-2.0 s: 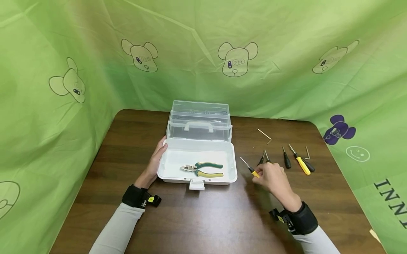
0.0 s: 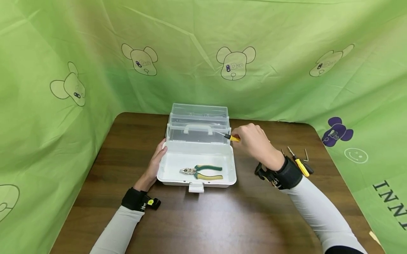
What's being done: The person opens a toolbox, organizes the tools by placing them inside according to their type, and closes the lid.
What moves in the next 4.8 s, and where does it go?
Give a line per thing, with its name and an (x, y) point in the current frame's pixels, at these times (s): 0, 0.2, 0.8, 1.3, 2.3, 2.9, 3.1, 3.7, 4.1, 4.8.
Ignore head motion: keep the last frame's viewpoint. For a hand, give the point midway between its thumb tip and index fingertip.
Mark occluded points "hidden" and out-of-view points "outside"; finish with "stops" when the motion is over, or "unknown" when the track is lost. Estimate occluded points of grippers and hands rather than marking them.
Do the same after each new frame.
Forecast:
yellow-handled screwdriver: (230, 137) (225, 135) (214, 134) (208, 137) (206, 141) stops
right hand: (241, 141) (237, 139) (223, 138) (216, 140) (216, 143) (216, 143) (217, 141) (231, 137) (243, 137) (264, 152)

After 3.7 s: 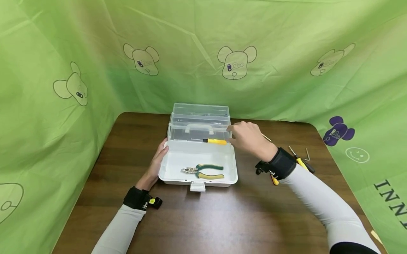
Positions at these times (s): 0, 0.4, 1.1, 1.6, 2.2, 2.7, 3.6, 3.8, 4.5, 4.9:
black-handled screwdriver: hidden (261, 164) (261, 164) (261, 164) (261, 163) (259, 161) (257, 161) (256, 162) (254, 163) (254, 158)
right hand: (232, 136) (245, 136) (265, 151) (268, 162) (269, 170) (268, 168) (267, 169) (266, 169) (267, 170) (267, 166)

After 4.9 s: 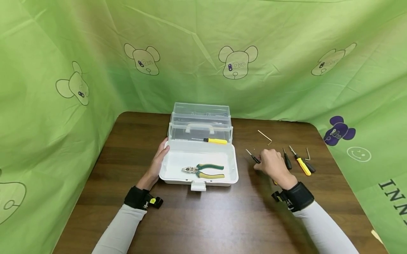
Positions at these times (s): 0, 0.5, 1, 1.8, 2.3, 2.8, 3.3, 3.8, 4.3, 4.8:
black-handled screwdriver: (254, 158) (256, 149) (254, 138) (245, 122) (239, 116) (231, 116) (223, 117) (215, 118) (213, 121) (213, 121)
right hand: (267, 166) (267, 157) (264, 144) (256, 125) (249, 118) (244, 120) (235, 120) (228, 118) stops

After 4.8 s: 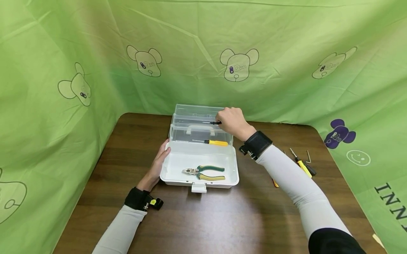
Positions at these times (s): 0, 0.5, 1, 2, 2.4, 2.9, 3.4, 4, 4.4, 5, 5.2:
yellow-handled screwdriver: (275, 183) (275, 183) (275, 183) (275, 183) (275, 183) (275, 183) (268, 169) (264, 164) (260, 151) (254, 141) (252, 140)
right hand: (228, 120) (228, 123) (236, 121) (263, 139) (274, 158) (278, 174) (277, 175) (275, 170) (268, 154) (261, 143) (259, 141)

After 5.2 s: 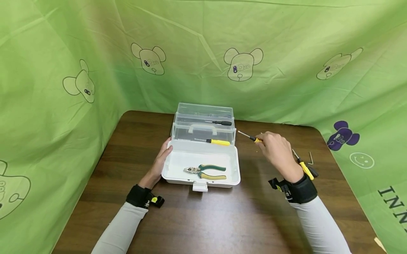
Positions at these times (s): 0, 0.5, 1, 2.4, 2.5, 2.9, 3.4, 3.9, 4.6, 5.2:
yellow-handled screwdriver: (212, 141) (212, 141) (212, 141) (212, 141) (212, 141) (211, 139) (212, 135) (212, 132) stops
yellow-handled screwdriver: (255, 140) (241, 140) (227, 140) (212, 145) stops
right hand: (261, 141) (247, 141) (234, 143) (217, 147) (217, 146) (217, 144) (218, 144) (226, 142) (251, 136) (270, 136)

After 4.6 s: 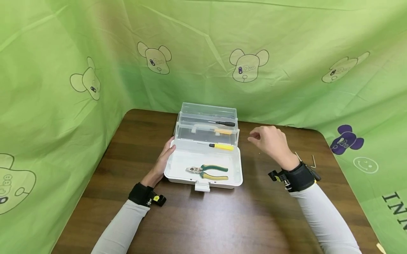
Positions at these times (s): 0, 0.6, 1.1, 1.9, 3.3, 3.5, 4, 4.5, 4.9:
long silver hex key: (272, 140) (272, 140) (272, 140) (271, 141) (268, 145) (268, 144) (265, 134) (259, 123) (250, 115)
right hand: (255, 137) (274, 137) (281, 140) (277, 141) (274, 148) (273, 148) (273, 137) (268, 124) (259, 116)

